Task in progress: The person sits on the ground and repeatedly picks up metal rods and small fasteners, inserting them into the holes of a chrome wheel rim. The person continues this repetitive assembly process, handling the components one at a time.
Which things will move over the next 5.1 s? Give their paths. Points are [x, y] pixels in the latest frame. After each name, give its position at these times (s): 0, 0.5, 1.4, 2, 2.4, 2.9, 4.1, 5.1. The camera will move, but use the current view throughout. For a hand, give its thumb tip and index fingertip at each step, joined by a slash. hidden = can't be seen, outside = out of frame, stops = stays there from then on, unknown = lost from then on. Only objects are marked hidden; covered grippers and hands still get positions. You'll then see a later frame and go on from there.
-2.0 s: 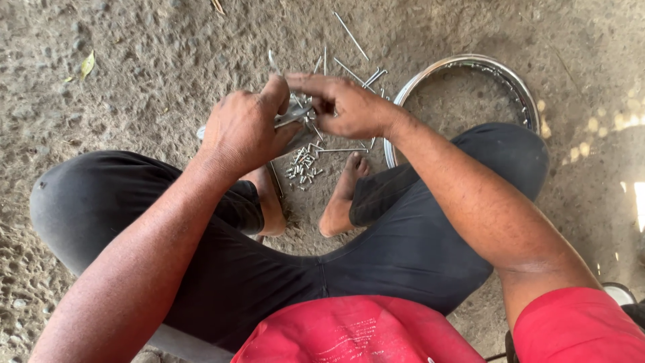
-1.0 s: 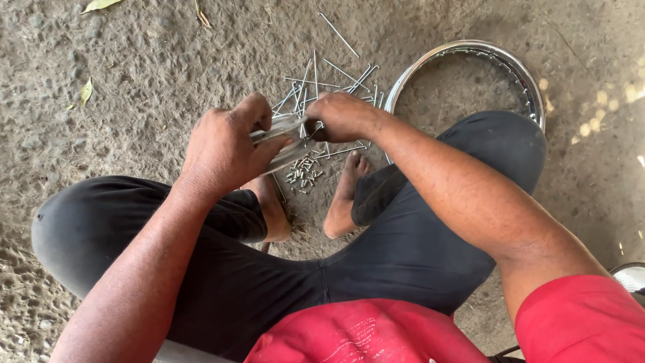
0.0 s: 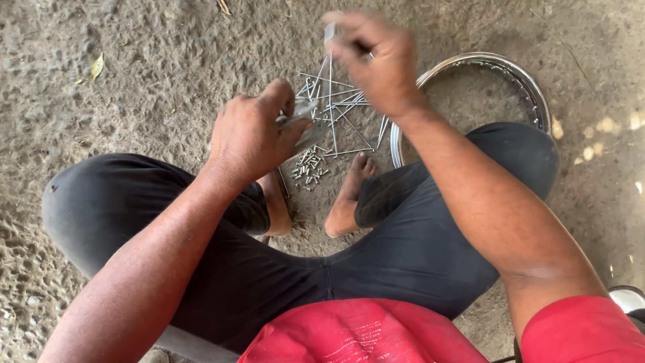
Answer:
silver wheel hub: [282, 129] [277, 110] [290, 115] [284, 109] [290, 112] [295, 119] [305, 131] [301, 139]
left hand: [300, 115]/[283, 109] [286, 96]/[264, 90] [292, 98]/[275, 94] [288, 101]/[268, 93] [292, 104]/[273, 98] [301, 114]/[284, 102] [311, 129]/[298, 118] [315, 131]/[306, 123]
right hand: [330, 47]/[331, 38] [319, 123]/[314, 115] [313, 125]/[312, 96] [337, 108]/[323, 73] [318, 100]/[309, 81] [317, 91]/[320, 93] [331, 119]/[314, 100] [354, 39]/[354, 5]

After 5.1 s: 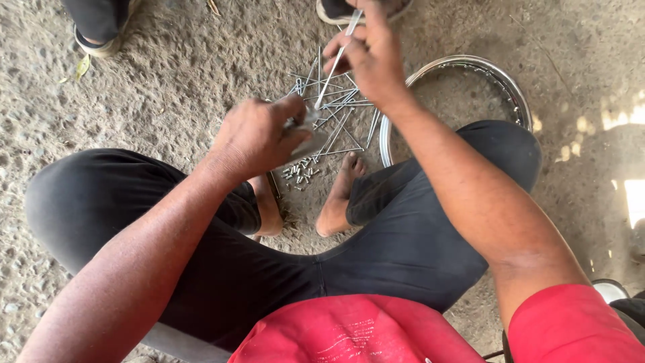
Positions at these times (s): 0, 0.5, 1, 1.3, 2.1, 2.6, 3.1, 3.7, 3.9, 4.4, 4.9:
silver wheel hub: [292, 133] [299, 149] [285, 127] [267, 107] [280, 112] [280, 109] [273, 94] [290, 121] [299, 131] [289, 119] [270, 103]
metal spoke: [338, 58] [313, 91] hidden hidden hidden hidden hidden hidden hidden hidden hidden
metal spoke: hidden hidden hidden hidden [308, 96] [318, 80] hidden hidden hidden hidden hidden
metal spoke: hidden hidden hidden hidden hidden hidden [295, 75] [275, 61] [310, 34] hidden hidden
left hand: [306, 125]/[298, 117] [314, 144]/[303, 128] [291, 101]/[278, 100] [273, 88]/[257, 84] [291, 102]/[278, 87] [286, 102]/[271, 85] [290, 93]/[271, 81] [303, 124]/[283, 87] [311, 139]/[291, 108] [297, 117]/[273, 102] [277, 93]/[257, 86]
right hand: [344, 35]/[343, 2] [311, 79]/[298, 58] [303, 85]/[304, 92] [321, 109]/[325, 112] [316, 115]/[322, 100] [343, 79]/[351, 70] [297, 86]/[296, 65] [291, 84]/[275, 74] [311, 57]/outside [343, 117]/[317, 95] [321, 83]/[314, 75]

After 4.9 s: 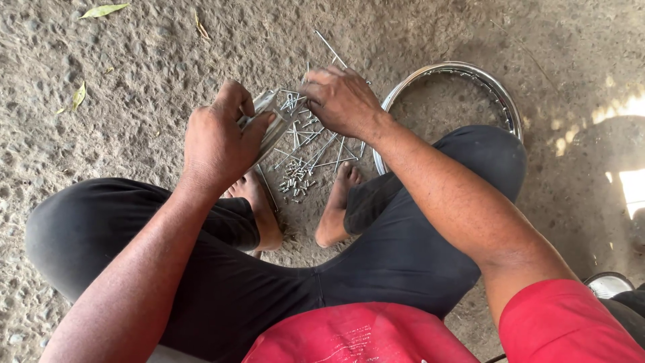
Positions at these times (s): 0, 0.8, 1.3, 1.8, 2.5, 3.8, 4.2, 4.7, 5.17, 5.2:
silver wheel hub: [260, 125] [244, 122] [279, 132] [274, 129] [252, 103] [265, 120] [282, 130] [278, 133] [280, 155] [282, 155]
metal spoke: hidden [314, 87] [331, 43] [307, 66] hidden hidden hidden hidden hidden hidden
left hand: [267, 115]/[247, 110] [262, 106]/[251, 93] [296, 115]/[286, 103] [295, 103]/[293, 85] [260, 77]/[242, 65] [270, 112]/[258, 99] [283, 122]/[275, 106] [280, 128]/[272, 113] [295, 143]/[288, 130] [296, 145]/[289, 132]
right hand: [309, 100]/[302, 94] [338, 74]/[336, 65] [323, 42]/[328, 38] [307, 70]/[296, 43] [308, 103]/[311, 110] [300, 131]/[310, 140] [301, 119]/[309, 99] [301, 127]/[277, 88] [318, 135]/[284, 91] [321, 124]/[286, 81]

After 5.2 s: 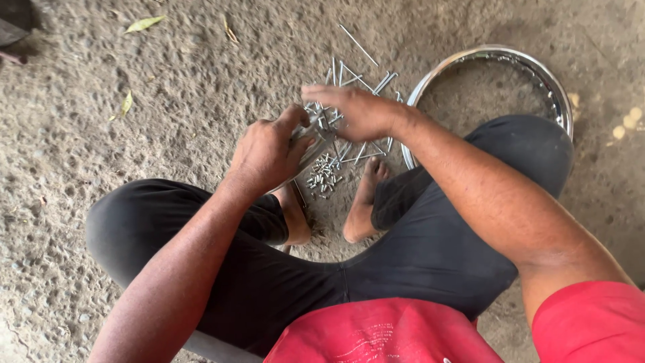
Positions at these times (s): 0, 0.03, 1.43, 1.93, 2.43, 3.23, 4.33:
silver wheel hub: [298, 149] [300, 149] [310, 158] [300, 141] [284, 133] [307, 152] [265, 125]
metal spoke: hidden hidden hidden hidden hidden [319, 130] [310, 86]
left hand: [312, 137]/[305, 124] [313, 139]/[306, 126] [322, 147]/[318, 134] [306, 128]/[299, 121] [285, 116]/[283, 112] [313, 139]/[310, 130] [266, 105]/[258, 99]
right hand: [338, 128]/[302, 85] [340, 116]/[302, 74] [336, 58]/[340, 39] [332, 117]/[313, 103] [359, 127]/[348, 107] [337, 137]/[325, 126] [335, 95]/[358, 96]

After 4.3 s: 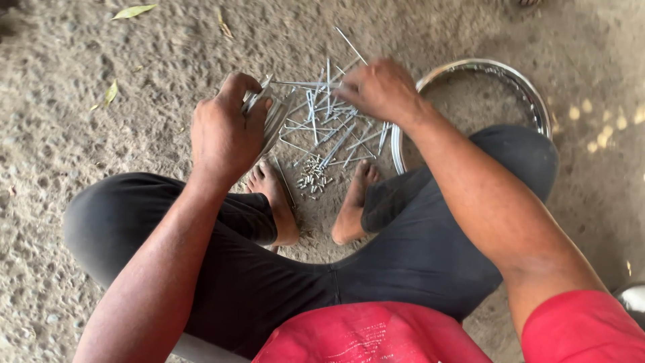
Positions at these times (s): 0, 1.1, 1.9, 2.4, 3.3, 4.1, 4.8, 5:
silver wheel hub: [262, 119] [293, 135] [303, 165] [305, 145] [291, 128] [286, 130] [270, 126] [262, 127]
metal spoke: hidden [295, 81] [311, 62] hidden hidden hidden hidden hidden
metal spoke: hidden hidden hidden hidden [320, 97] [321, 75] hidden hidden
left hand: [264, 99]/[256, 92] [304, 125]/[295, 109] [321, 164]/[317, 148] [308, 143]/[308, 119] [296, 124]/[283, 111] [295, 116]/[279, 112] [274, 101]/[261, 101] [261, 95]/[252, 97]
right hand: [332, 94]/[354, 97] [318, 113]/[296, 73] [337, 117]/[298, 71] [330, 168]/[301, 111] [324, 138]/[313, 108] [316, 75]/[332, 11] [296, 113]/[302, 59] [298, 125]/[308, 99]

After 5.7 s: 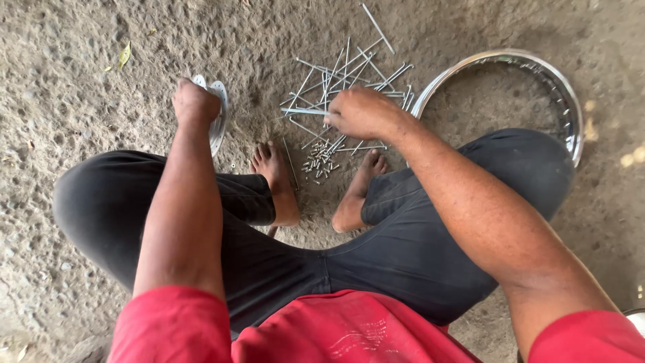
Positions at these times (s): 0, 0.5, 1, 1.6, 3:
silver wheel hub: [210, 115] [243, 100] stops
left hand: [214, 97]/[197, 83] [245, 14]/[243, 11] [139, 152]/[113, 127] [159, 268]/[174, 251] [247, 304]/[239, 268]
right hand: [330, 123]/[346, 129] [354, 113]/[361, 113] [354, 119]/[358, 103] [314, 176]/[307, 159] [256, 245]/[243, 226]

